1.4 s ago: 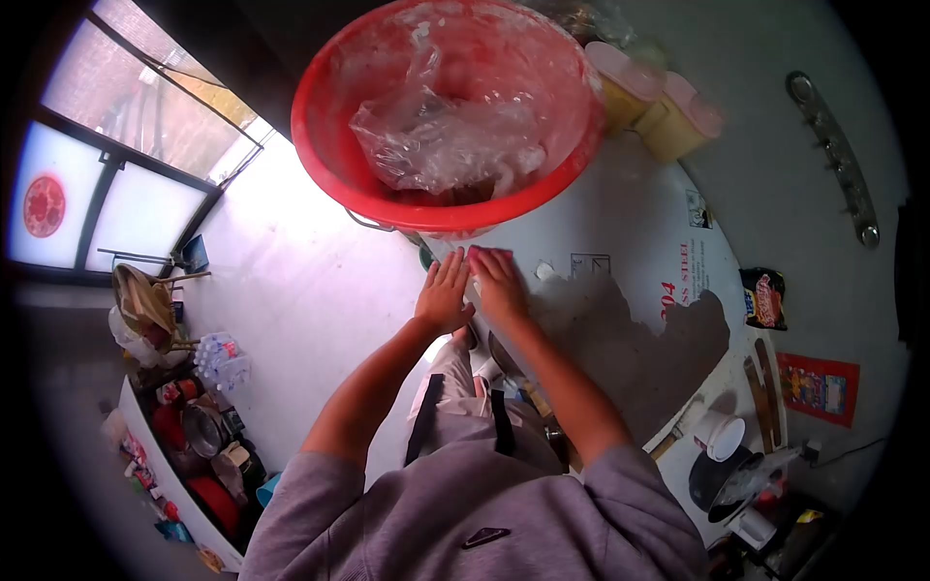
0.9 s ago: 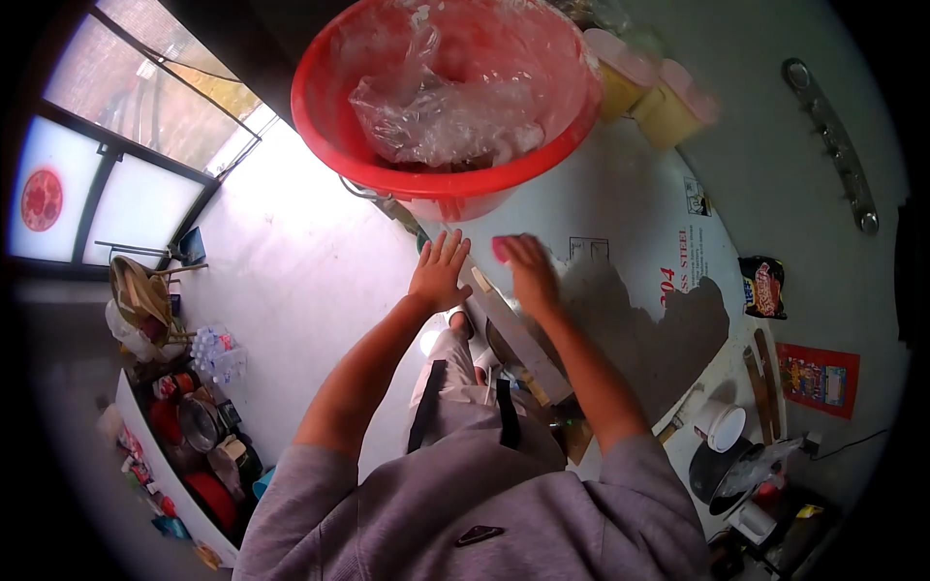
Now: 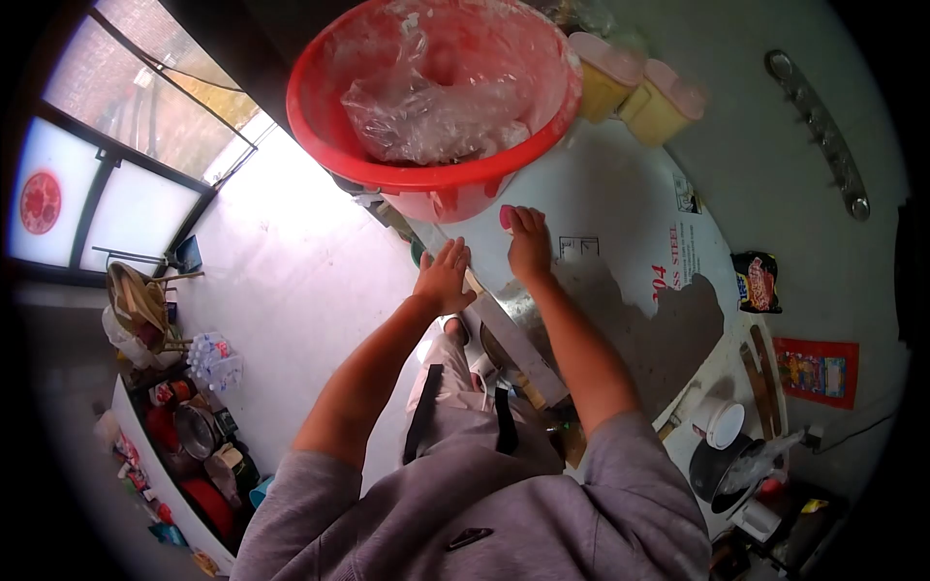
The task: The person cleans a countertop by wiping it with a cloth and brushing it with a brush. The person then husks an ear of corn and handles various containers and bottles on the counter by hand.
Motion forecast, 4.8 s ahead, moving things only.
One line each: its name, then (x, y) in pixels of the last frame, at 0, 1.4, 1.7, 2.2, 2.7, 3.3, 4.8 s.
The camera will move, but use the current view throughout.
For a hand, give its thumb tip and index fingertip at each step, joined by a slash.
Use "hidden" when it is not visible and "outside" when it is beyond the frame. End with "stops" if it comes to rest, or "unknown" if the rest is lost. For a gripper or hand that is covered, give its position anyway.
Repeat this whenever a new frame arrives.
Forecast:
pink cloth: (510, 216) (529, 310) (522, 301) (520, 300) (541, 316) (626, 356) (615, 398)
left hand: (469, 295)/(465, 251) (480, 314)/(495, 276) (479, 318)/(494, 277) (479, 324)/(495, 278) (483, 319)/(498, 278) (552, 344)/(575, 319) unknown
right hand: (515, 235)/(510, 214) (532, 332)/(525, 315) (530, 315)/(523, 298) (524, 316)/(517, 299) (549, 333)/(544, 314) (620, 370)/(630, 354) (597, 410)/(609, 398)

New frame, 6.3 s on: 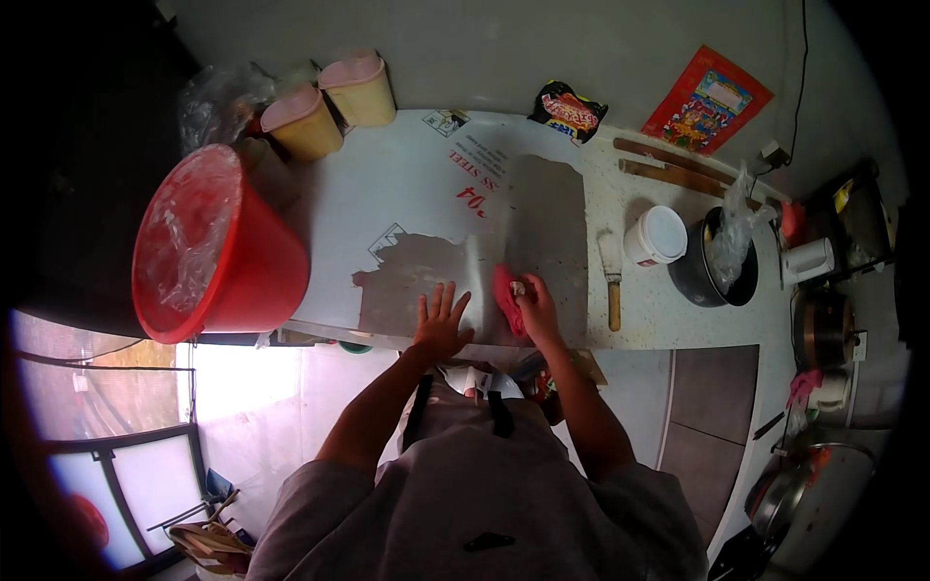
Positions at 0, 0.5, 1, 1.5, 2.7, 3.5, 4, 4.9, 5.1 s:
pink cloth: (507, 296) (517, 278) (482, 302) (509, 291) (533, 301) stops
red plastic bucket with a clear bag inside: (217, 245) (217, 245) (217, 245) (217, 245) (228, 233) (230, 240) (280, 214) (509, 163) (539, 156)
left hand: (471, 334)/(465, 294) (470, 334)/(466, 294) (468, 335)/(465, 293) (465, 335)/(464, 296) (201, 335)/(184, 319) (205, 341)/(191, 327) (244, 329)/(228, 306) (465, 277)/(453, 246) (504, 259)/(496, 226)
right hand: (520, 292)/(524, 276) (511, 299)/(516, 274) (492, 329)/(477, 315) (517, 311)/(509, 294) (209, 326)/(190, 307) (216, 335)/(198, 319) (258, 324)/(239, 304) (477, 286)/(488, 254) (518, 267)/(528, 236)

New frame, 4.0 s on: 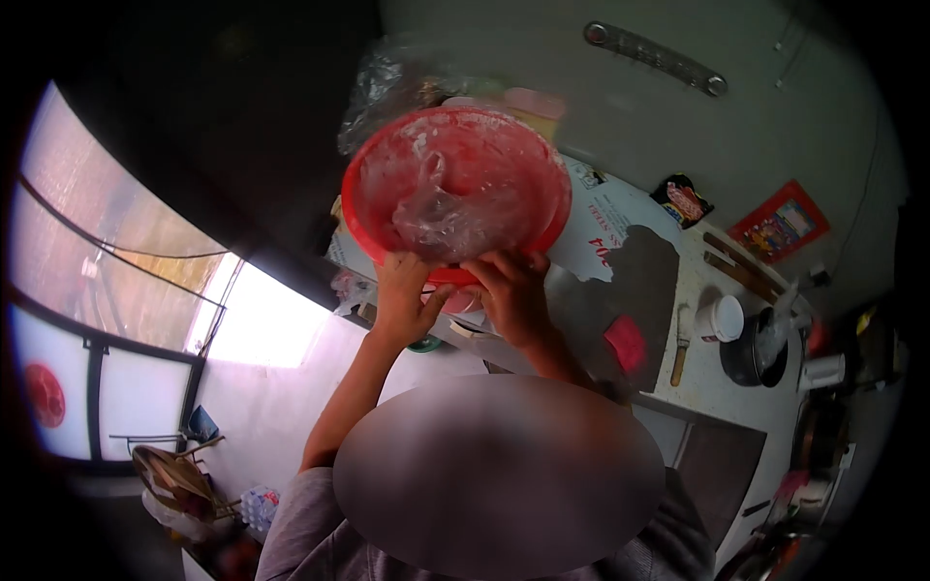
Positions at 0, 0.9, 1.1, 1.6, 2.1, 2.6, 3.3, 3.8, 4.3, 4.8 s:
pink cloth: (625, 343) (625, 343) (625, 343) (625, 343) (621, 335) (588, 319) (460, 292) (428, 291) (444, 284) (510, 315)
red plastic bucket with a clear bag inside: (456, 199) (654, 232) (673, 234) (693, 232) (690, 238) stops
left hand: (452, 288)/(447, 262) (646, 304)/(644, 280) (669, 299)/(670, 276) (692, 289)/(698, 265) (557, 324)/(567, 290) (485, 321)/(488, 289) (411, 285)/(415, 260) (370, 284)/(360, 257) (385, 275)/(383, 250) (505, 308)/(522, 282)
right hand: (469, 289)/(466, 264) (654, 311)/(667, 292) (674, 307)/(686, 288) (702, 294)/(717, 276) (623, 343)/(637, 321) (578, 322)/(592, 304) (461, 305)/(456, 280) (428, 300)/(420, 280) (444, 293)/(436, 273) (521, 321)/(533, 298)

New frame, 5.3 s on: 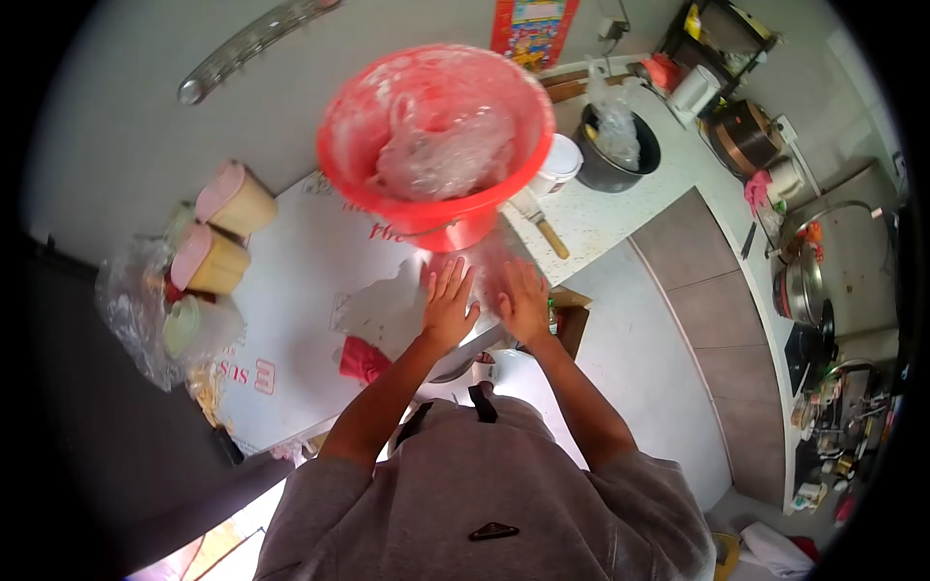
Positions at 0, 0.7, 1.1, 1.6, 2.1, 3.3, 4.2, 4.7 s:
wooden-handled brush with white bristles: (541, 222) (531, 227) (443, 289) (293, 400) (288, 440) (254, 368) (251, 444) (271, 427)
left hand: (474, 306)/(471, 268) (455, 297)/(452, 268) (373, 356)/(361, 332) (293, 433)/(271, 420) (303, 453)/(283, 442) (289, 470)/(263, 462) (283, 483)/(258, 476) (287, 479)/(261, 471)
right hand: (505, 299)/(510, 264) (544, 259)/(544, 252) (426, 332)/(437, 327) (322, 411)/(307, 398) (315, 441)/(298, 432) (275, 382)/(261, 370) (276, 447)/(258, 439) (297, 424)/(278, 415)

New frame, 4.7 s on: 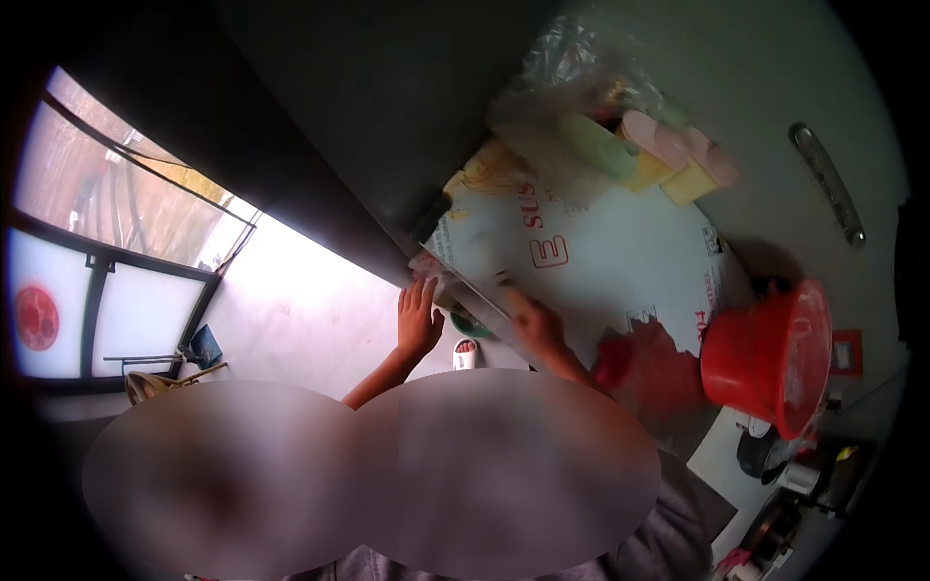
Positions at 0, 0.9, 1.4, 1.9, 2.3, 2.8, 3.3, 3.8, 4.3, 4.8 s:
pink cloth: (612, 359) (612, 359) (612, 359) (612, 359) (612, 359) (612, 359) (612, 359) (607, 353) (540, 313) (575, 301)
wooden-handled brush with white bristles: (503, 280) (519, 330) (540, 333) (554, 311) (554, 243) (495, 288) (650, 314) (673, 327) stops
left hand: (436, 314)/(433, 281) (497, 334)/(503, 300) (505, 332)/(516, 296) (486, 326)/(491, 297) (440, 327)/(441, 300) (436, 307)/(439, 279) (528, 335)/(537, 307) (534, 339)/(546, 307) (488, 292)/(497, 254) (488, 301)/(491, 265)
right hand: (524, 312)/(522, 286) (543, 364)/(543, 336) (556, 369)/(558, 344) (568, 351)/(569, 328) (557, 275)/(560, 251) (514, 328)/(515, 302) (651, 348)/(665, 332) (601, 365)/(615, 343) (541, 329)/(544, 306) (574, 316)/(574, 298)

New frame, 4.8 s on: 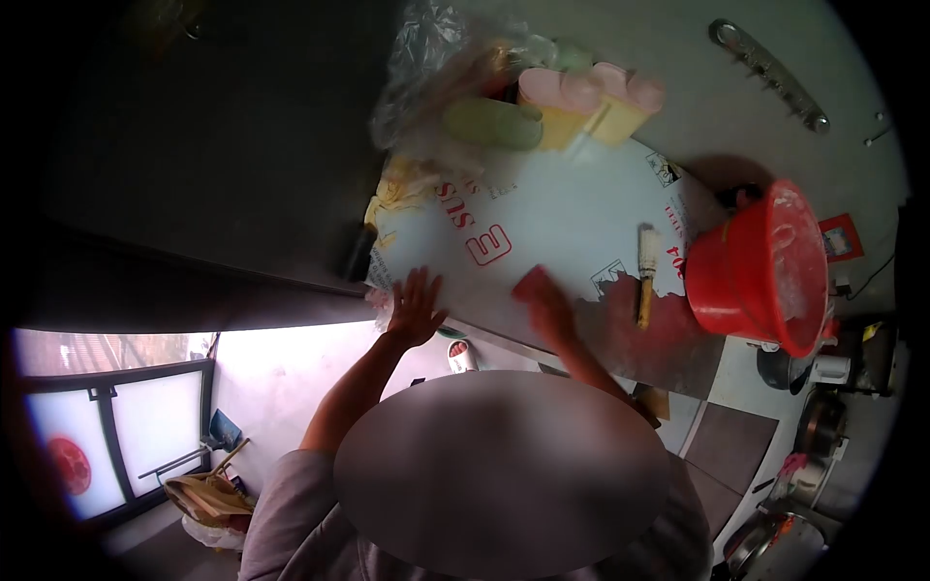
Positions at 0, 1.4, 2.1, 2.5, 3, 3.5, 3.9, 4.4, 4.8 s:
pink cloth: (532, 285) (457, 282) (474, 317) (470, 282) (495, 287) stops
right hand: (536, 301)/(529, 284) (464, 294)/(459, 276) (479, 330)/(469, 310) (475, 296)/(470, 276) (502, 300)/(497, 280) stops

